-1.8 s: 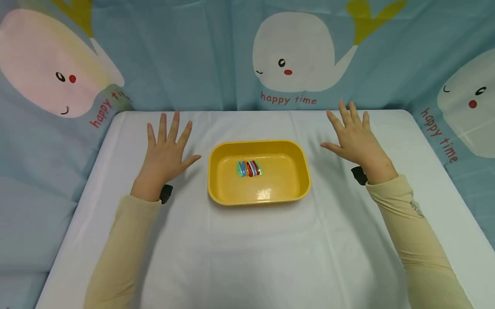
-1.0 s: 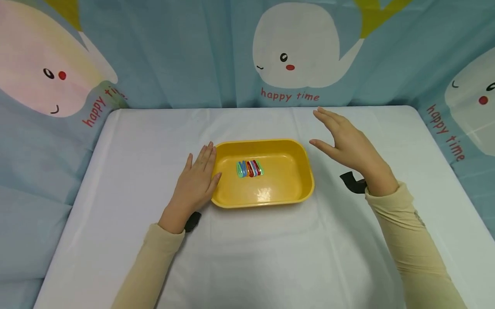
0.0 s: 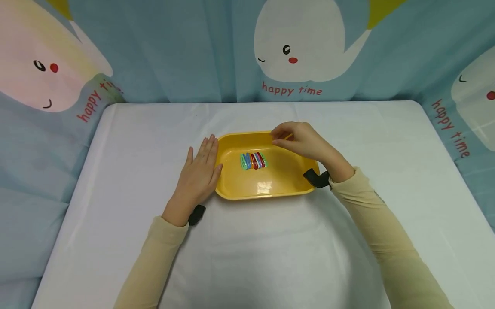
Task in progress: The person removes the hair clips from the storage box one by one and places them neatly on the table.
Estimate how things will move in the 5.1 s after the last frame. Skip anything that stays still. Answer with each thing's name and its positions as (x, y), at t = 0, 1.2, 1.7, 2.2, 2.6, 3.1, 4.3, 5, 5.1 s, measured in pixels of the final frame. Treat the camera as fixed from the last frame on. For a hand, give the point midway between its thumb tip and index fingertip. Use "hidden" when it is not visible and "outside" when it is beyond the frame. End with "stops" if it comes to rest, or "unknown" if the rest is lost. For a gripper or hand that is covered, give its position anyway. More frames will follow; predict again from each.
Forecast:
green hair clip: (264, 160) (264, 160) (265, 161) (265, 161) (267, 161) (269, 163) (291, 148) (309, 145) (312, 145)
right hand: (268, 140) (263, 156) (260, 160) (260, 161) (263, 161) (265, 160) (290, 149) (308, 147) (312, 147)

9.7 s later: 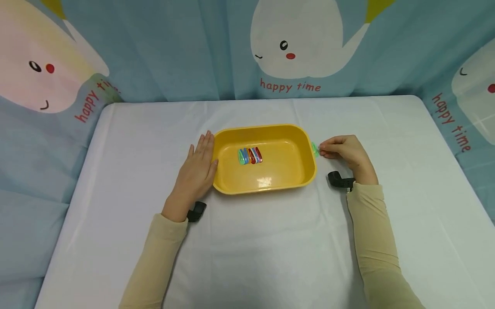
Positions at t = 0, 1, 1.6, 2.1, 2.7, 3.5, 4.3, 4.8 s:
right hand: (317, 147) (302, 129) (280, 131) (265, 136) (255, 143) (257, 153) stops

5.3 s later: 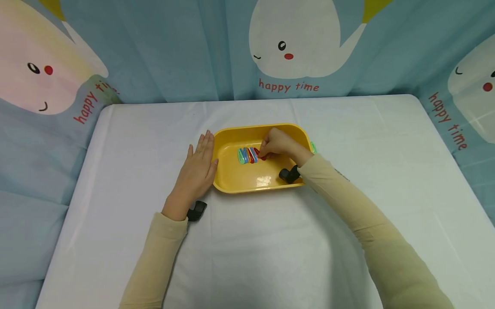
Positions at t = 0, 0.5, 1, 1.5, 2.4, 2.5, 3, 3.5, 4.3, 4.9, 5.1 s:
red hair clip: (260, 154) (260, 152) (259, 152) (268, 147) (282, 142) (285, 141) (296, 140) (307, 139) (319, 140) (320, 147) (319, 148)
right hand: (255, 156) (255, 153) (256, 152) (265, 148) (281, 144) (284, 143) (295, 141) (306, 141) (318, 142) (319, 147) (319, 148)

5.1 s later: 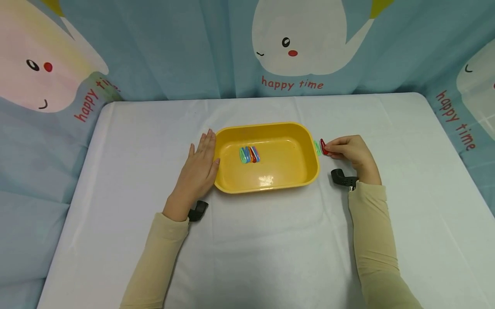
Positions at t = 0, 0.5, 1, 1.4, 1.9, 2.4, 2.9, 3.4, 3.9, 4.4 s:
right hand: (323, 148) (322, 148) (322, 148) (322, 149) (322, 148) (323, 148) (324, 147) (325, 143) (326, 139) (325, 137)

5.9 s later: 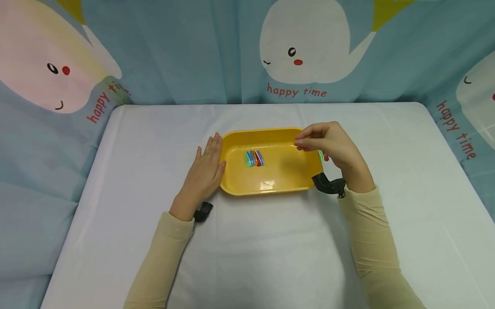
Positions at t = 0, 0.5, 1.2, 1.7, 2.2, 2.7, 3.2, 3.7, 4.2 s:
right hand: (294, 140) (278, 142) (266, 142) (261, 143) (258, 148) (256, 153) (257, 156) stops

